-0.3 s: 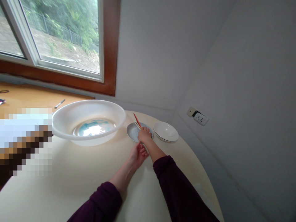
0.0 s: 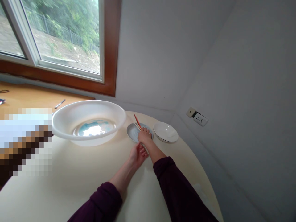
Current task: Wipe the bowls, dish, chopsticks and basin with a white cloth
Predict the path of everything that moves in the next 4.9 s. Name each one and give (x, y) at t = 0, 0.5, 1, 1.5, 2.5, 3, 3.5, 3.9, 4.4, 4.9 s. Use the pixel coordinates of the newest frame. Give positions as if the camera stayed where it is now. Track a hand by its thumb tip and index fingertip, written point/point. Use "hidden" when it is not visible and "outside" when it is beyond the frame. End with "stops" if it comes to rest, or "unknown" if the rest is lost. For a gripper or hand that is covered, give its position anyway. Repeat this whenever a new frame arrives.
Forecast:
white cloth: (200, 192) (200, 192) (200, 192) (200, 192) (200, 192) (200, 192) (200, 192) (200, 192) (200, 192) (153, 147)
left hand: (141, 142)/(140, 148) (140, 142)/(139, 148) (139, 142)/(139, 147) (139, 142)/(139, 147) (139, 142)/(136, 147) (133, 144)/(130, 150) (124, 147)/(121, 154) (120, 150)/(115, 158) (98, 152)/(91, 164) (90, 153)/(82, 163)
right hand: (140, 133)/(142, 129) (143, 132)/(142, 129) (140, 127)/(138, 123) (139, 129)/(138, 125) (146, 143)/(147, 146) (145, 143)/(146, 146) (143, 143)/(146, 148) (143, 148)/(147, 156) (170, 175)/(171, 179) unknown

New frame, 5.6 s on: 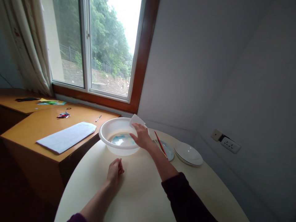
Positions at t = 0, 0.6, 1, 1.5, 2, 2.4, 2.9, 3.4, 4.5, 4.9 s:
white cloth: (137, 121) (129, 137) stops
left hand: (122, 158)/(119, 167) (122, 159)/(119, 167) (124, 159)/(119, 167) (143, 179)/(144, 168) (147, 192)/(147, 176) (146, 194)/(147, 178) (145, 193)/(147, 178) (145, 194)/(146, 179) (142, 183)/(143, 177) (137, 174)/(137, 171)
right hand: (132, 131)/(132, 123) (161, 166)/(162, 171) (176, 182)/(176, 187) (167, 190)/(165, 177) (162, 197)/(159, 179) (162, 197)/(159, 180) unknown

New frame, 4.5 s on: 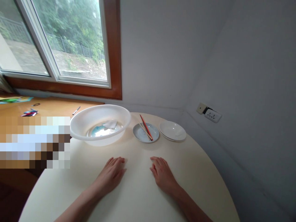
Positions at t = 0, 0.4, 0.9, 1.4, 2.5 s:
left hand: (124, 169)/(126, 163) (118, 162)/(119, 158) (97, 147)/(100, 140) (88, 145)/(97, 140) (86, 143)/(90, 146)

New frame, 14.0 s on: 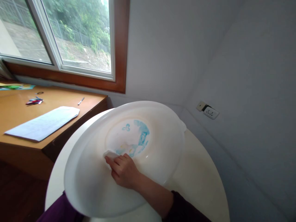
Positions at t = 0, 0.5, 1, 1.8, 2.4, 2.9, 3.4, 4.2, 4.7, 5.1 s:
white cloth: (110, 155) (116, 147) (118, 149) (119, 122) (146, 154) (107, 171) (109, 170) (146, 115) (154, 124) (154, 141)
translucent white plastic basin: hidden hidden (145, 143) (142, 150) (140, 152) (139, 151) (139, 153) (141, 158) (143, 160) (135, 157)
right hand: (112, 170)/(105, 158) (117, 161)/(110, 149) (120, 157)/(114, 150) (124, 124)/(116, 122) (149, 157)/(145, 156) (103, 185)/(107, 174) (102, 172)/(106, 164) (144, 114)/(143, 116) (156, 126)/(153, 122) (158, 148)/(153, 147)

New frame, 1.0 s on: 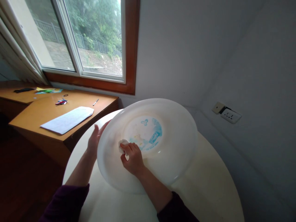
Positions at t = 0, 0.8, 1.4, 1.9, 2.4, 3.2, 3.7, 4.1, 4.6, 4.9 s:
white cloth: (123, 146) (124, 121) (151, 155) (110, 164) (112, 164) (148, 115) (158, 124) (159, 142) (130, 185) (125, 189)
translucent white plastic basin: (147, 142) (142, 148) (140, 150) (140, 149) (140, 151) (141, 156) (142, 158) (136, 155) (134, 151) (136, 153)
left hand: (98, 127)/(117, 127) (110, 155)/(118, 132) (106, 156)/(111, 131) (105, 158)/(109, 140) (103, 161)/(107, 139) (103, 167)/(106, 141) (107, 173)/(109, 146) (100, 163)/(101, 146) (95, 165)/(97, 148) (99, 157)/(92, 137)
right hand: (124, 154)/(120, 147) (128, 123)/(122, 121) (153, 158)/(149, 156) (106, 176)/(111, 167) (106, 165)/(110, 158) (146, 114)/(146, 116) (160, 126)/(158, 123) (162, 150)/(158, 148) (138, 199)/(125, 193) (127, 197)/(122, 193)

